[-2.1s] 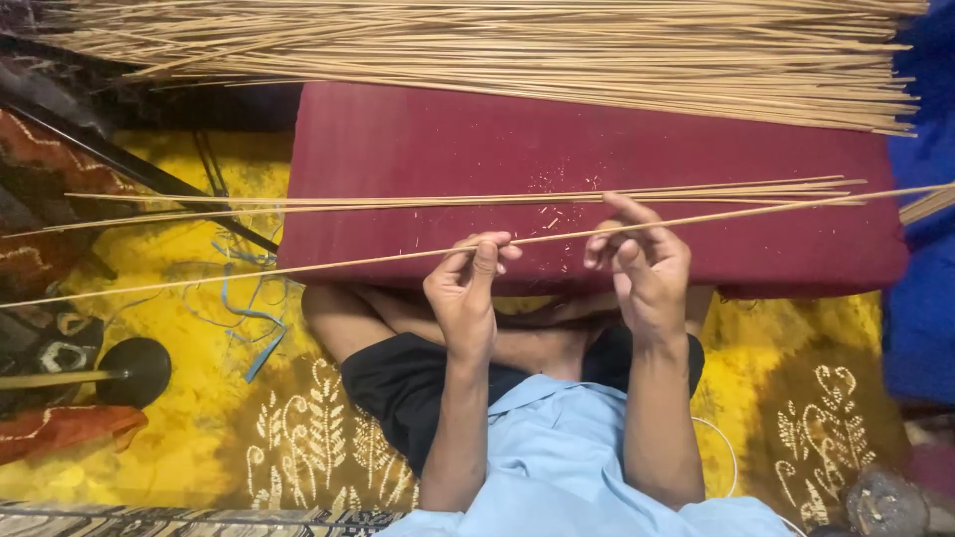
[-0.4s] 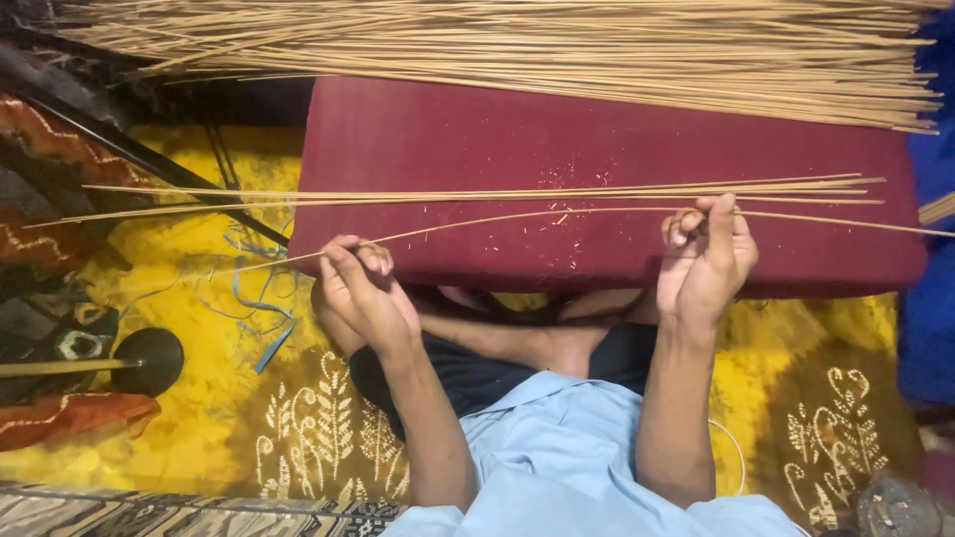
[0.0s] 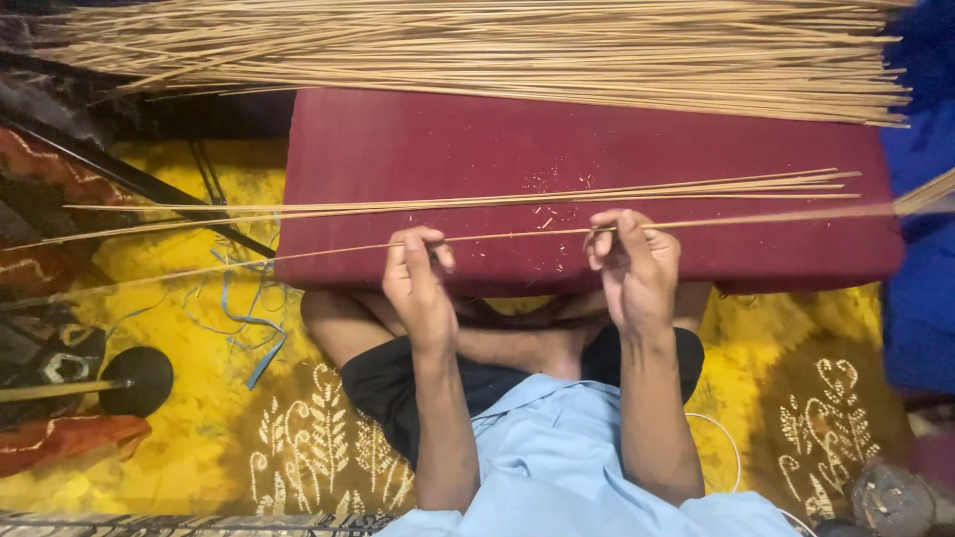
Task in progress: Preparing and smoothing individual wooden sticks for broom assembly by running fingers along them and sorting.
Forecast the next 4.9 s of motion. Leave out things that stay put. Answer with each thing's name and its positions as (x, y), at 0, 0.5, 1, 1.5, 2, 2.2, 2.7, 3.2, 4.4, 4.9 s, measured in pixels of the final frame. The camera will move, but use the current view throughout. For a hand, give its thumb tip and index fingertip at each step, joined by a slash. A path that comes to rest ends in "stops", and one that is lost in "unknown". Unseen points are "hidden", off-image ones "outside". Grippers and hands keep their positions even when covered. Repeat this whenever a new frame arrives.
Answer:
thin wooden stick: (470, 239) (468, 248) (446, 249) (415, 250) (369, 251) (350, 253) (335, 249) (331, 252) (309, 275) (311, 270)
left hand: (405, 237)/(438, 239) (437, 240)/(472, 246) (395, 247)/(432, 247) (448, 237)/(474, 242) (474, 234)/(497, 241) (474, 235)/(497, 239) (470, 235)/(495, 241) (457, 236)/(483, 243) (512, 242)/(530, 247) (507, 241)/(529, 246)
right hand: (625, 214)/(598, 219) (601, 222)/(589, 223) (653, 234)/(620, 191) (650, 214)/(624, 210) (646, 213)/(624, 211) (641, 216)/(622, 211) (604, 240)/(594, 240) (597, 257)/(591, 264) (607, 232)/(588, 240) (619, 232)/(589, 246)

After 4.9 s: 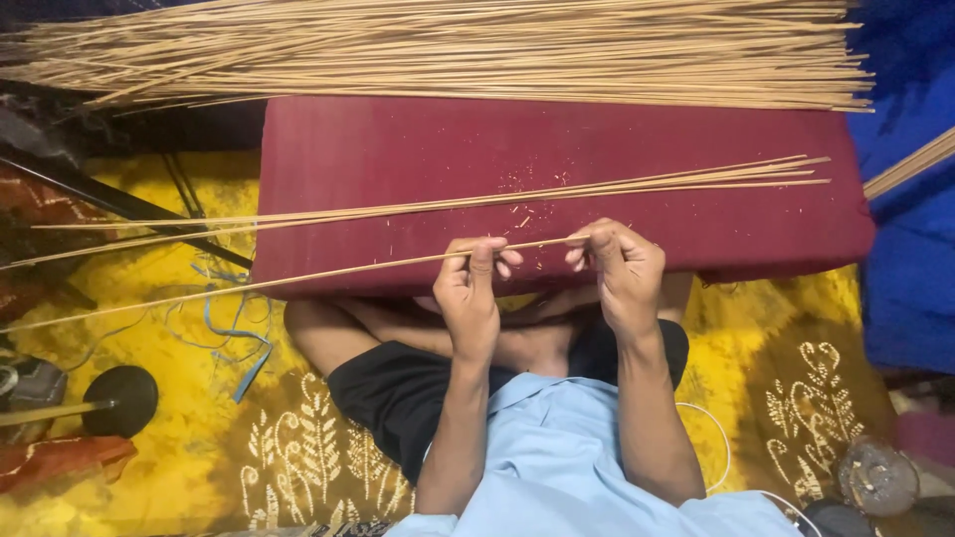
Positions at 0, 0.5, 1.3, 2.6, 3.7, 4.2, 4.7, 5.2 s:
thin wooden stick: (284, 280) (285, 281) (300, 297) (323, 300) (303, 290) (295, 290) (302, 296) (311, 264)
left hand: (485, 241)/(508, 245) (477, 242)/(500, 244) (504, 243)/(524, 246) (475, 243)/(492, 244) (491, 248)/(507, 246) (493, 249)/(507, 251) (529, 255)/(532, 261) (447, 237)/(466, 244)
right hand: (597, 227)/(568, 242) (583, 243)/(576, 221) (613, 224)/(597, 232) (578, 244)/(583, 268) (551, 257)/(555, 200) (546, 254)/(539, 261) (584, 237)/(567, 237) (629, 223)/(616, 223)

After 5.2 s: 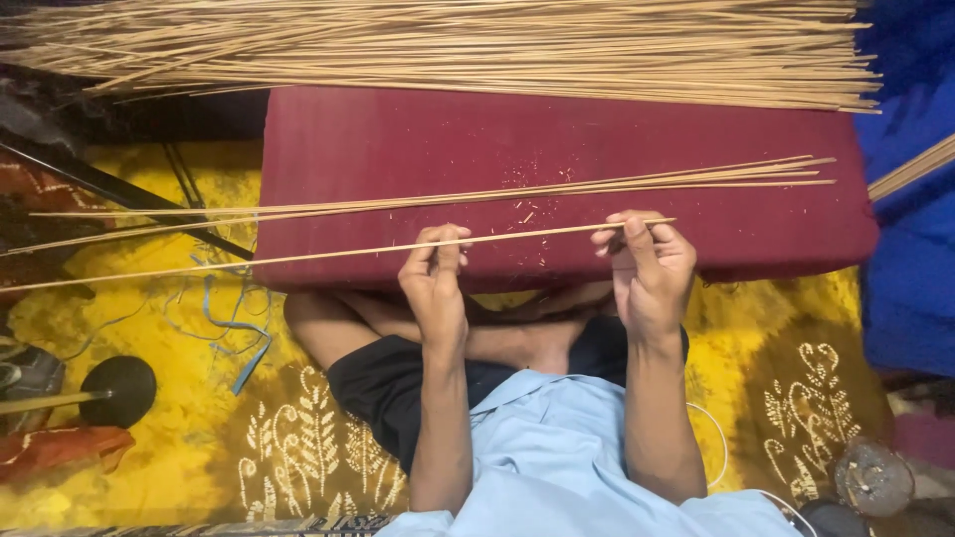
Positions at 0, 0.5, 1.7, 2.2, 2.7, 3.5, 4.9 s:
thin wooden stick: (313, 257) (316, 270) (315, 257) (315, 256) (311, 260) (319, 253) (435, 210)
small bundle of wooden sticks: (430, 200) (430, 200) (430, 200) (430, 200) (430, 200) (430, 200) (448, 207)
left hand: (451, 231)/(471, 238) (504, 246)/(517, 241) (526, 250)/(530, 253) (485, 247)/(464, 215) (507, 244)/(518, 262) (420, 247)/(387, 200) (435, 220)/(440, 205)
right hand: (635, 220)/(622, 221) (624, 226)/(610, 228) (612, 232)/(597, 233) (627, 224)/(613, 223) (613, 228)/(598, 231) (633, 218)/(619, 222) (762, 178)/(830, 166)

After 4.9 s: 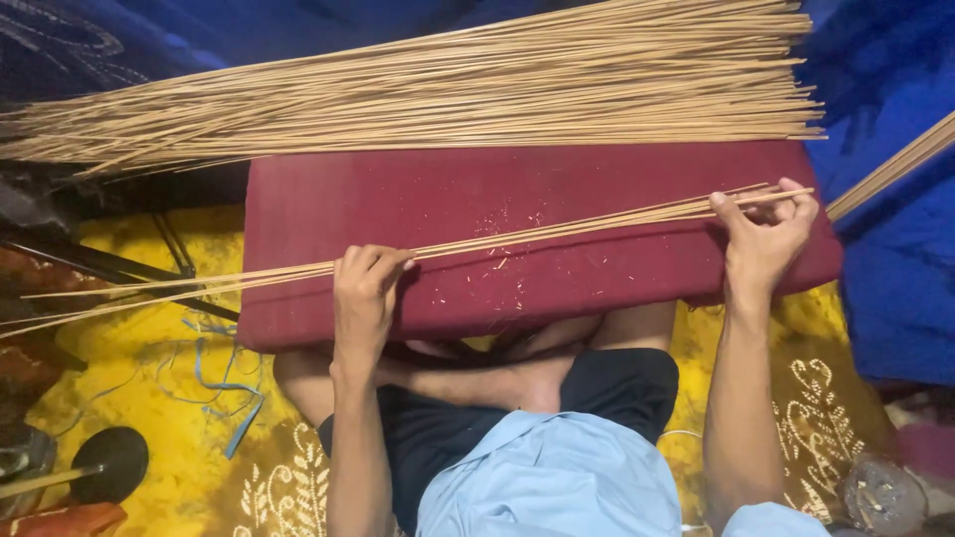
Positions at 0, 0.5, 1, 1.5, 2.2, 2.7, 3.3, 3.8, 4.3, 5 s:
thin wooden stick: hidden hidden hidden hidden (576, 230) (687, 250) (619, 255) (585, 276) (570, 289) (562, 292)
small bundle of wooden sticks: (421, 254) (414, 249) (402, 260) (402, 254) (388, 253) stops
left hand: (409, 267)/(412, 253) (401, 253)/(400, 244) (426, 269)/(421, 251) (409, 251)/(402, 241) (400, 209)/(430, 202) (363, 259)/(396, 259) (359, 308)/(408, 304) (334, 331)/(382, 323) (314, 334)/(339, 318) (331, 343)/(346, 339)
right hand: (720, 198)/(781, 182) (677, 200)/(773, 169) (585, 159)/(588, 140) (535, 118)/(533, 118) (632, 223)/(659, 229) (796, 259)/(810, 252) (644, 231)/(628, 240) (455, 278)/(446, 297) (472, 282)/(463, 296) (476, 279)/(466, 294)

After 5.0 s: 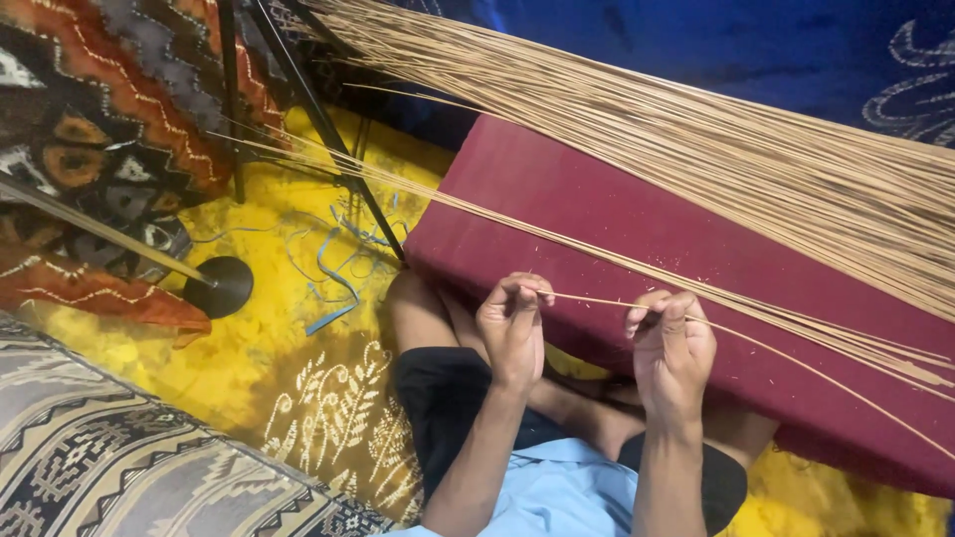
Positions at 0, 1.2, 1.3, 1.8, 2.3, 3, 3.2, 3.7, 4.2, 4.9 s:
thin wooden stick: (776, 352) (790, 364) (791, 366) (796, 371) (777, 363) (769, 365) (757, 363) (731, 351) (706, 327) (646, 313)
left hand: (532, 284)/(541, 288) (564, 286)/(572, 289) (569, 288)/(575, 287) (600, 310)/(599, 289) (592, 295)/(614, 312) (592, 292)/(615, 309) (595, 291)/(616, 307) (591, 284)/(602, 306) (564, 279)/(587, 293) (580, 288)/(597, 296)
right hand: (681, 302)/(660, 310) (692, 307)/(668, 314) (693, 309)/(669, 315) (676, 310)/(651, 318) (647, 309)/(657, 273) (654, 311)/(645, 293) (647, 307)/(642, 289) (655, 309)/(658, 288) (678, 309)/(673, 297) (680, 317)/(667, 305)

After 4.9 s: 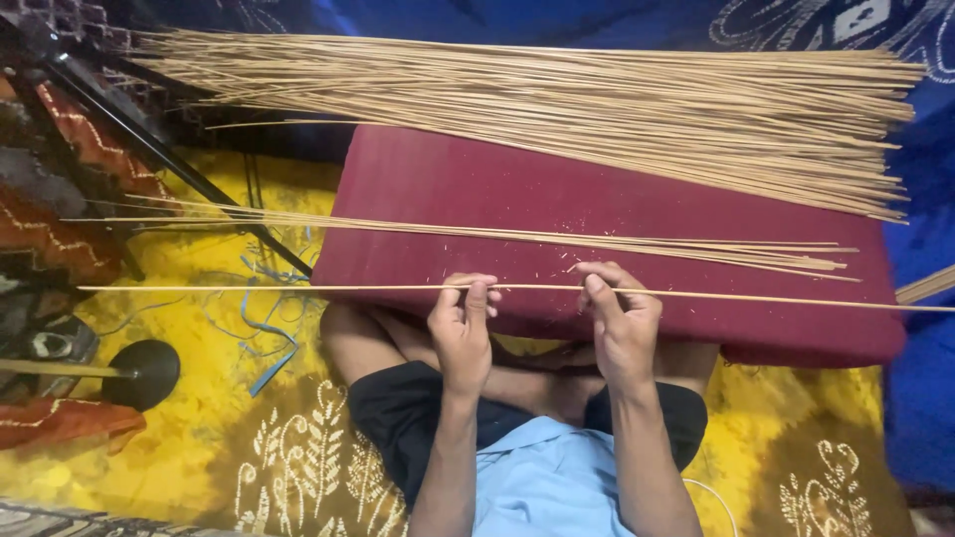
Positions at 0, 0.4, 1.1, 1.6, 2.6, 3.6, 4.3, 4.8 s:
thin wooden stick: (552, 288) (514, 298) (538, 291) (485, 304) (523, 292) (502, 294) (481, 294) (481, 302)
left hand: (482, 282)/(502, 284) (489, 286)/(507, 298) (491, 284)/(502, 285) (525, 295)/(537, 303) (497, 285)/(510, 292) (502, 285)/(521, 290) (497, 286)/(519, 290) (507, 292)/(530, 298)
right hand: (585, 282)/(571, 273) (578, 287)/(569, 276) (598, 284)/(587, 275) (546, 301)/(547, 300) (610, 274)/(590, 280) (575, 289)/(564, 274) (589, 285)/(581, 270) (589, 289)/(583, 275)

